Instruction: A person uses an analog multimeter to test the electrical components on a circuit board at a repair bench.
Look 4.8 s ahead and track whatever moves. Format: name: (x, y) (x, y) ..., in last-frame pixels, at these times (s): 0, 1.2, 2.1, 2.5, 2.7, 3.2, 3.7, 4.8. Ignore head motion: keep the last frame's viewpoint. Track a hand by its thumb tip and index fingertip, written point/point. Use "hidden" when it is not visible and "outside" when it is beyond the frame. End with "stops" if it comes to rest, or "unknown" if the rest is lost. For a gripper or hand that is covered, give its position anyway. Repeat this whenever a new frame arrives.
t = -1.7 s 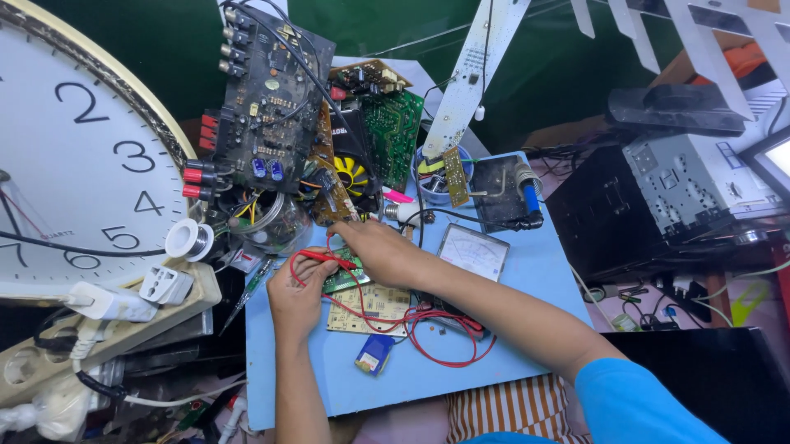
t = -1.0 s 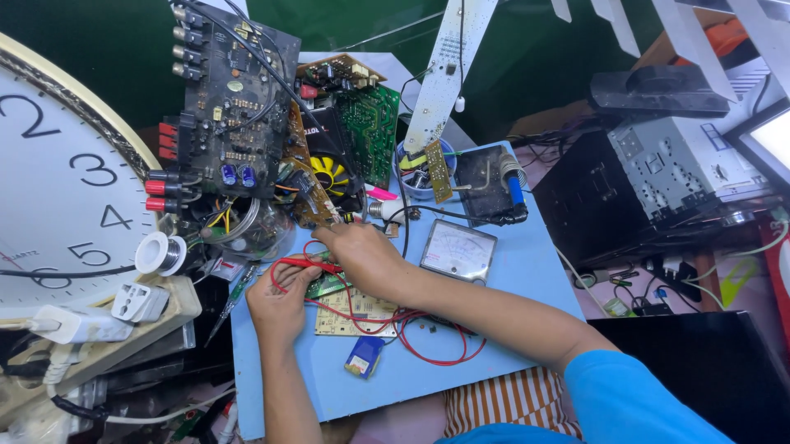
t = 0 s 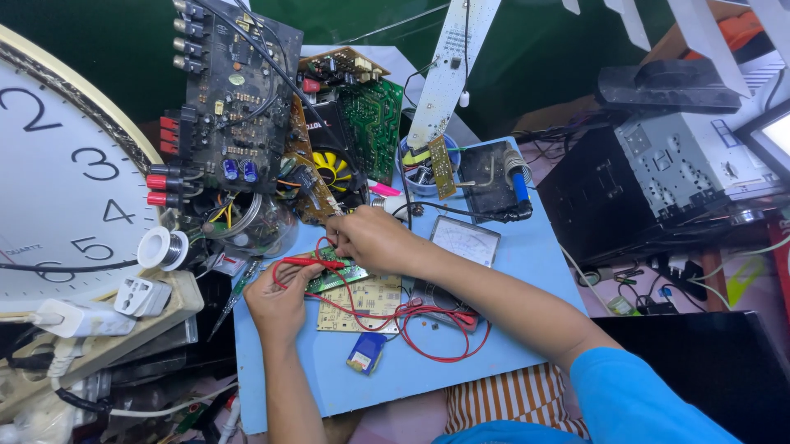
left hand: (317, 263)/(306, 256) (318, 268)/(309, 259) (318, 266)/(308, 256) (319, 265)/(309, 256) (320, 265)/(309, 256) (314, 261)/(303, 252) (318, 262)/(307, 251) (301, 262)/(300, 251)

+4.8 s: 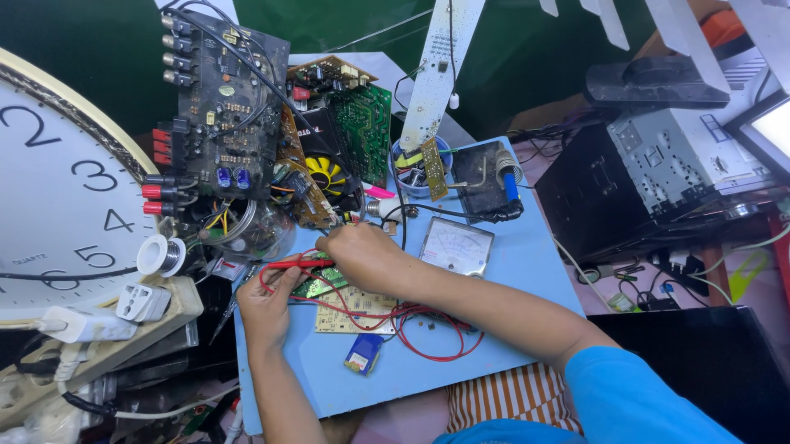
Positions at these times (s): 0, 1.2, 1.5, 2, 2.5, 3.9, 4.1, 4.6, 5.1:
right hand: (346, 254)/(328, 248) (342, 266)/(327, 265) (340, 264)/(328, 266) (341, 255)/(330, 258) (333, 266)/(321, 268) (332, 263)/(327, 267) (330, 264)/(326, 265) (333, 263)/(326, 257) (328, 270)/(325, 264)

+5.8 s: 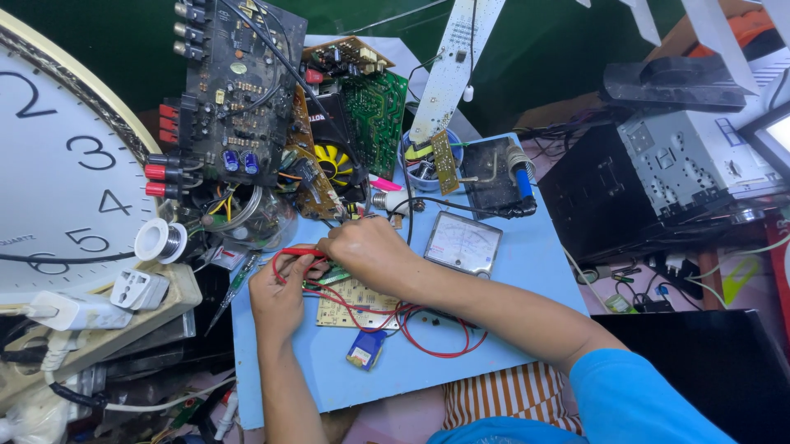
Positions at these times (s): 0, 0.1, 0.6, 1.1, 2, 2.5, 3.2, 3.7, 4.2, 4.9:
red multimeter test probe: (304, 252) (305, 252) (305, 251) (301, 249) (303, 250) (305, 249) (302, 248) (289, 246) (289, 251) (322, 276)
black multimeter test probe: hidden hidden hidden hidden hidden hidden hidden (330, 228) (351, 197) (334, 249)
left hand: (306, 255)/(312, 249) (306, 256)/(313, 249) (307, 254)/(312, 247) (306, 252)/(308, 244) (306, 251)/(314, 246) (307, 250)/(313, 244) (307, 248)/(314, 244) (281, 246)/(281, 237) (277, 250)/(281, 237) (337, 283)/(335, 260)
right hand: (341, 253)/(333, 249) (343, 250)/(335, 246) (345, 258)/(332, 252) (344, 257)/(332, 257) (347, 253)/(334, 255) (348, 250)/(334, 251) (348, 256)/(332, 253) (332, 233)/(327, 226) (344, 176)/(335, 157) (319, 233)/(309, 232)

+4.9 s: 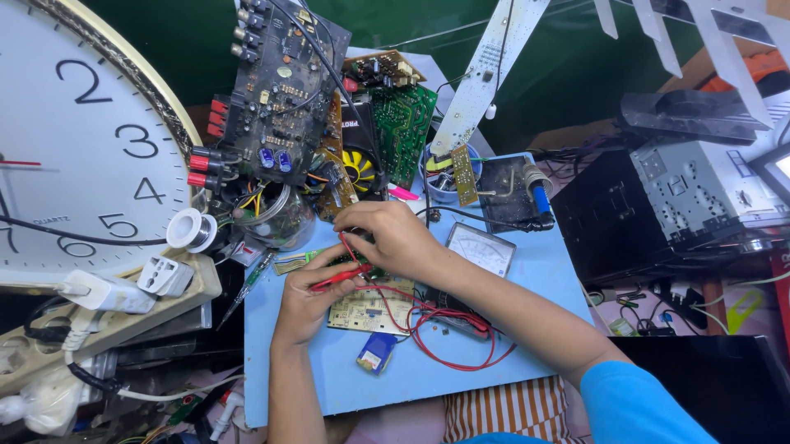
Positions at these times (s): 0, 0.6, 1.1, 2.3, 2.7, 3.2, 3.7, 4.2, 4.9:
red multimeter test probe: (342, 276) (328, 265) (319, 263) (344, 224) (372, 208) (374, 206) (357, 243) (353, 244) (367, 213)
black multimeter test probe: (358, 250) hidden hidden (314, 266) (304, 269) (274, 281) (315, 285) (317, 277) (327, 273)
left hand: (356, 284)/(355, 262) (332, 281)/(342, 257) (272, 282)/(329, 240) (306, 270)/(312, 237) (310, 264)/(318, 237) (269, 257)/(267, 249) (296, 292)/(320, 259) (329, 252)/(327, 248) (352, 253)/(350, 244)
right hand: (345, 234)/(335, 232) (322, 282)/(314, 249) (328, 270)/(320, 260) (351, 196)/(343, 188) (367, 178)/(346, 171) (361, 178)/(342, 171) (333, 277)/(326, 258) (341, 263)/(341, 260) (354, 222)/(364, 227)

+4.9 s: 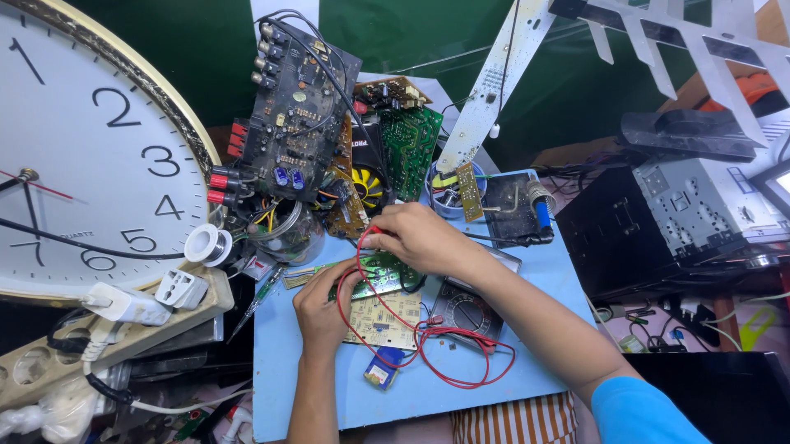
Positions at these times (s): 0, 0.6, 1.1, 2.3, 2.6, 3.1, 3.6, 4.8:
black multimeter test probe: (336, 289) (346, 291) (352, 290) (354, 293) (355, 293) (353, 294) (354, 294) (338, 289)
left hand: (361, 269)/(359, 260) (369, 272)/(369, 266) (370, 277)/(379, 271) (374, 276)/(381, 272) (376, 277)/(379, 274) (369, 276)/(382, 271) (368, 275)/(378, 269) (357, 269)/(361, 262)
right hand: (362, 239)/(372, 243) (374, 255)/(377, 246) (372, 253)/(371, 237) (371, 259)/(368, 244) (372, 258)/(367, 242) (373, 259)/(370, 243) (372, 256)/(373, 241) (365, 254)/(359, 236)

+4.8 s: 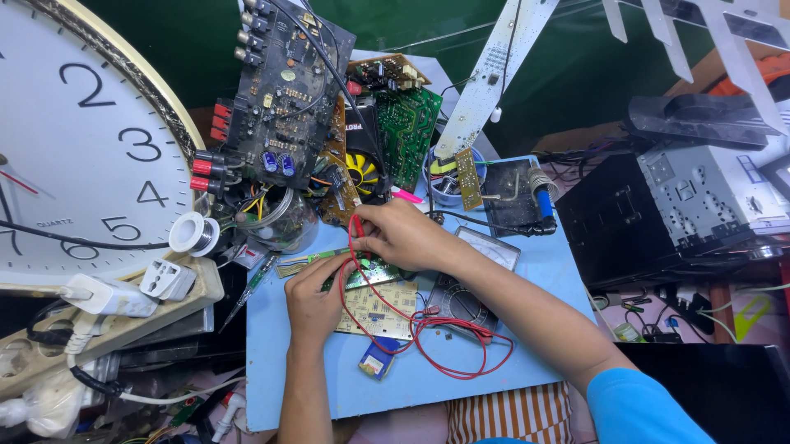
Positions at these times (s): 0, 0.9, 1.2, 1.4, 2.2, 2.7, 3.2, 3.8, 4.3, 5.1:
red multimeter test probe: (359, 229) (359, 231) (359, 232) (352, 237) (344, 242) (330, 256) (320, 258) (340, 261) (347, 263) (350, 264)
black multimeter test probe: (331, 280) (331, 280) (330, 281) (331, 281) (325, 276) (329, 271) (365, 244) (372, 233) (367, 239) (364, 238)
left hand: (351, 259)/(355, 252) (352, 257)/(357, 254) (352, 256)/(355, 255) (351, 256)/(353, 255) (353, 255)/(344, 248) (351, 258)/(339, 256) (339, 250)/(331, 254) (354, 260)/(353, 257) (360, 263)/(361, 260) (361, 263)/(361, 263)
right hand: (359, 244)/(352, 225) (356, 244)/(352, 229) (354, 243)/(348, 229) (352, 250)/(346, 230) (350, 247)/(342, 240) (358, 264)/(332, 246) (360, 256)/(349, 250) (376, 244)/(370, 236) (371, 246)/(365, 241) (368, 247)/(361, 241)

